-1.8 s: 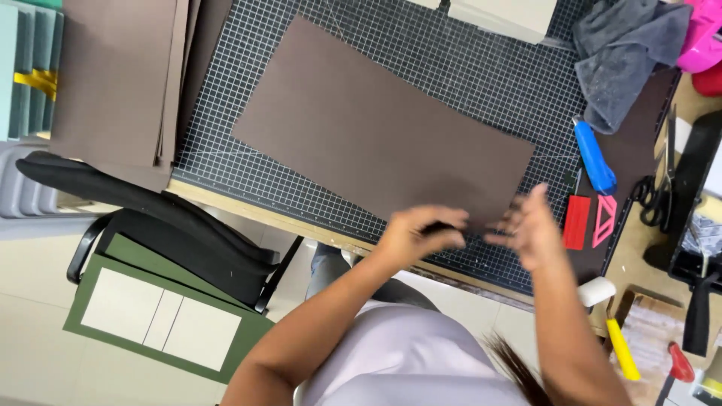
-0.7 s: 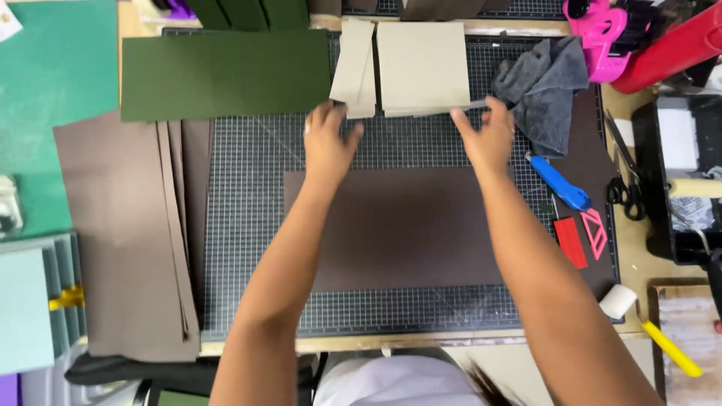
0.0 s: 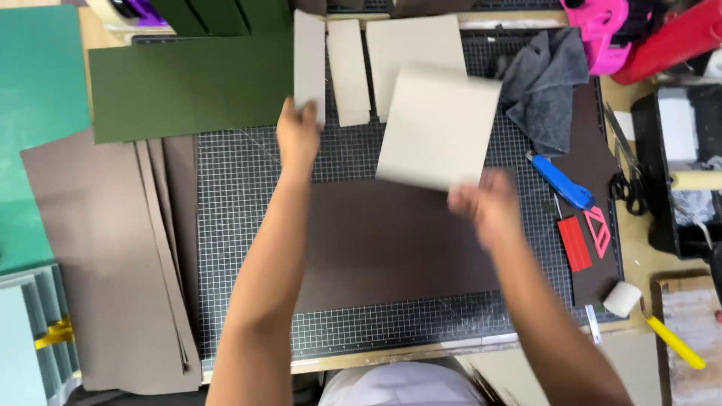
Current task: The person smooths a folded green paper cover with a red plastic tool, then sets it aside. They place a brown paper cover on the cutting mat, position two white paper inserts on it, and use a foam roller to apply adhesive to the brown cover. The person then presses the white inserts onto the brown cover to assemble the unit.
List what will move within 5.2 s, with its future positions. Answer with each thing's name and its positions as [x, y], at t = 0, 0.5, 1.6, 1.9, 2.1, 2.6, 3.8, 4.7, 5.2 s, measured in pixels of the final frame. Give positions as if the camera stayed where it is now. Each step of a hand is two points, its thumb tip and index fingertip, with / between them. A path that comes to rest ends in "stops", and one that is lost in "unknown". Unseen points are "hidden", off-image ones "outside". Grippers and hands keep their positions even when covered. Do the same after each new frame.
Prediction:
square white board insert: [439, 130] [347, 260] [347, 260] [347, 260] [349, 258] [361, 249] [358, 248] [352, 247] [351, 246]
narrow white spine strip: [309, 68] [277, 213] [418, 254] [430, 258] [430, 258] [430, 258] [430, 258] [430, 258] [418, 250]
square white board insert: [414, 51] [414, 51] [491, 221] [495, 240] [495, 245] [497, 248] [488, 252] [481, 251] [478, 250]
left hand: [315, 102]/[296, 97] [295, 249]/[294, 247] [426, 292]/[400, 274] [404, 305]/[388, 276] [362, 307]/[324, 262] [377, 299]/[341, 250] [374, 300]/[339, 250] [366, 300]/[335, 252] [423, 299]/[413, 251]
right hand: [460, 186]/[473, 176] [396, 289]/[410, 277] [528, 251]/[536, 233] [524, 264]/[532, 244] [522, 265]/[529, 243] [523, 268]/[530, 244] [513, 273]/[524, 250] [503, 272]/[520, 248] [493, 280]/[519, 246]

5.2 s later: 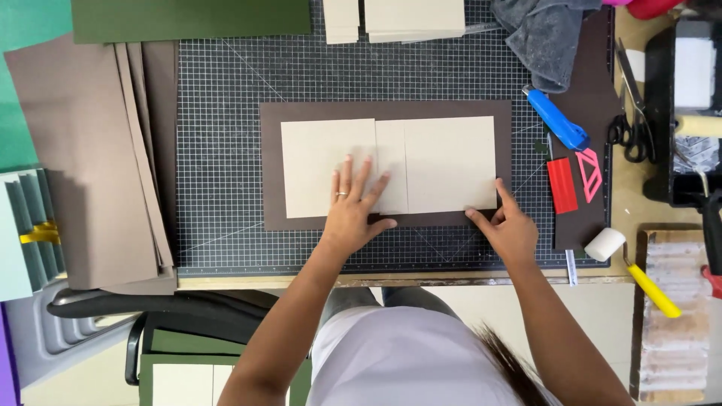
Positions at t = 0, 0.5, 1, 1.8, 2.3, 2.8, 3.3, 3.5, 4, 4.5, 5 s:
left hand: [396, 224]/[389, 173] [397, 214]/[395, 177] [349, 192]/[331, 156] [332, 190]/[305, 156] [408, 168]/[400, 130] [410, 170]/[403, 133] [411, 167]/[402, 126] [411, 170]/[401, 129] [326, 197]/[298, 157] [332, 204]/[307, 170] [441, 194]/[446, 185]
right hand: [471, 213]/[502, 181] [472, 211]/[500, 181] [472, 212]/[500, 182] [471, 211]/[498, 185] [432, 213]/[445, 183] [429, 210]/[441, 183] [430, 206]/[441, 179] [430, 211]/[441, 182] [445, 197]/[488, 169] [442, 197]/[481, 168] [675, 220]/outside

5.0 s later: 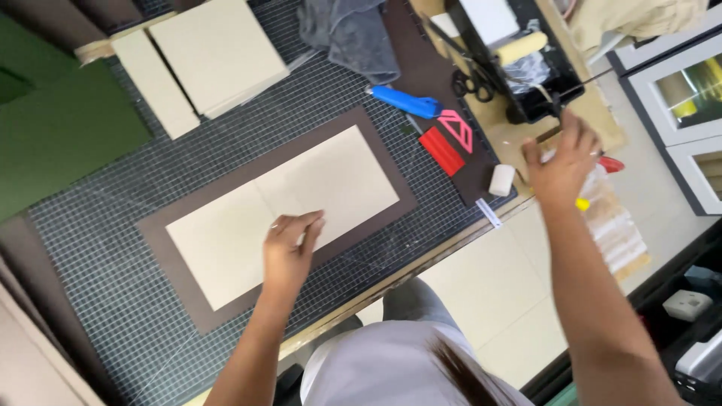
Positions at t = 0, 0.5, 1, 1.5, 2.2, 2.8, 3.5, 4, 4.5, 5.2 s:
foam roller with black handle: [535, 86] [529, 85] [527, 46] [549, 74] [555, 85] [550, 72] [557, 80] [460, 101] [401, 151] [389, 150]
left hand: [322, 225]/[323, 215] [523, 157]/[537, 129] [520, 143]/[532, 124] [520, 143]/[529, 127] [523, 150]/[530, 128] [525, 148]/[531, 128] [518, 146]/[532, 129] [410, 187]/[401, 171] [330, 238]/[311, 236] [330, 236]/[315, 238]
right hand: [527, 139]/[566, 112] [559, 136]/[554, 108] [570, 85]/[563, 66] [604, 94]/[586, 87] [608, 83]/[594, 82] [606, 70]/[594, 67] [610, 76]/[595, 68] [558, 84]/[531, 71] [464, 111]/[440, 117] [447, 114]/[424, 119]

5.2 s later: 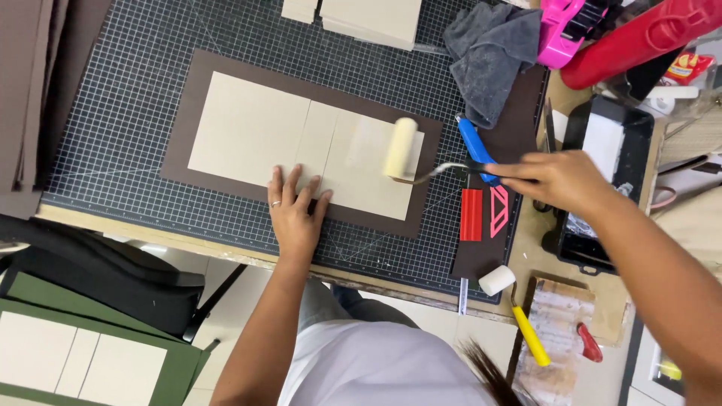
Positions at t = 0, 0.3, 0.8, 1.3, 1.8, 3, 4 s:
foam roller with black handle: [435, 170] [434, 169] [454, 177] [339, 148] [313, 139] [230, 121] [269, 127]
right hand: [508, 180]/[488, 167] [507, 177]/[486, 166] [534, 185]/[510, 172] [406, 151]/[389, 144] [381, 144]/[363, 135] [294, 125]/[291, 117] [340, 132]/[317, 116]

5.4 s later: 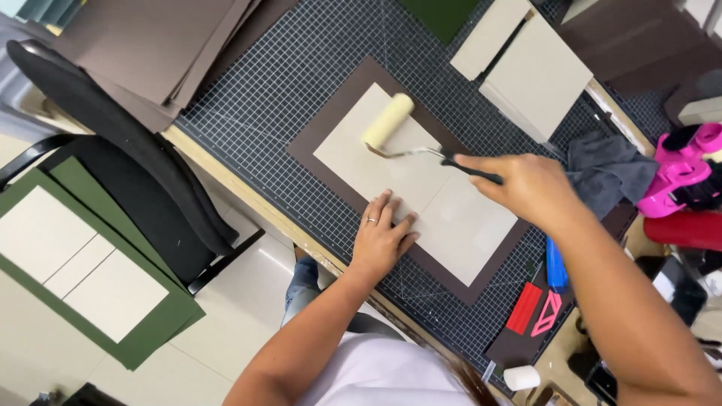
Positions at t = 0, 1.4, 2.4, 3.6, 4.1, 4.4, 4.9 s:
foam roller with black handle: [412, 151] [389, 184] [377, 192] [355, 176] [399, 214] [411, 227] [430, 237]
left hand: [417, 235]/[413, 216] [416, 234]/[413, 216] [416, 234]/[414, 215] [416, 234]/[413, 216] [425, 258]/[423, 251] [434, 280]/[431, 258] [428, 285]/[432, 258]
right hand: [477, 177]/[466, 166] [450, 211]/[436, 194] [440, 220]/[425, 203] [411, 208]/[397, 187] [461, 248]/[445, 229] [471, 257]/[454, 235] [489, 274]/[471, 251]

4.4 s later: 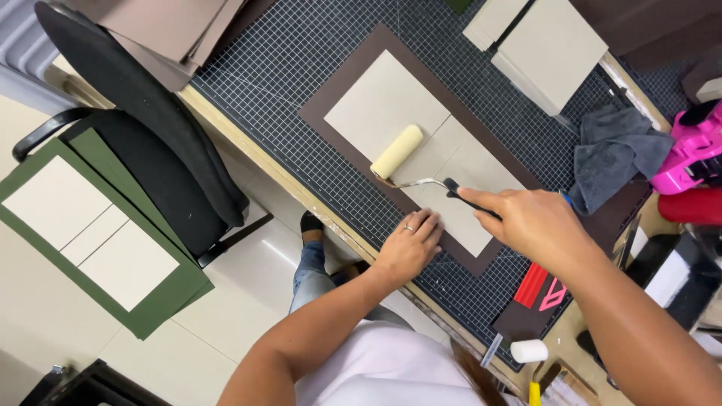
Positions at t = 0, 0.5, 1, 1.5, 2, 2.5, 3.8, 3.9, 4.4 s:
square white board insert: [474, 194] [474, 194] [474, 194] [494, 199] [497, 201] [487, 194] [476, 195] stops
foam roller with black handle: [420, 183] [439, 195] [458, 213] [493, 245] [499, 247] [495, 244] [641, 307] [664, 322] [654, 326]
left hand: [441, 246]/[438, 225] [436, 251]/[439, 225] [420, 255]/[421, 240] [407, 228]/[408, 206] [410, 223]/[409, 206] [406, 222]/[406, 207] [444, 211]/[457, 204] [442, 223]/[450, 216] [457, 272]/[470, 268]
right hand: [479, 211]/[463, 192] [498, 230]/[479, 209] [522, 253]/[502, 224] [555, 290]/[536, 261] [562, 289]/[544, 264] [558, 283]/[538, 259] [650, 393]/[671, 375] [664, 403]/[686, 387] [650, 372]/[656, 359]

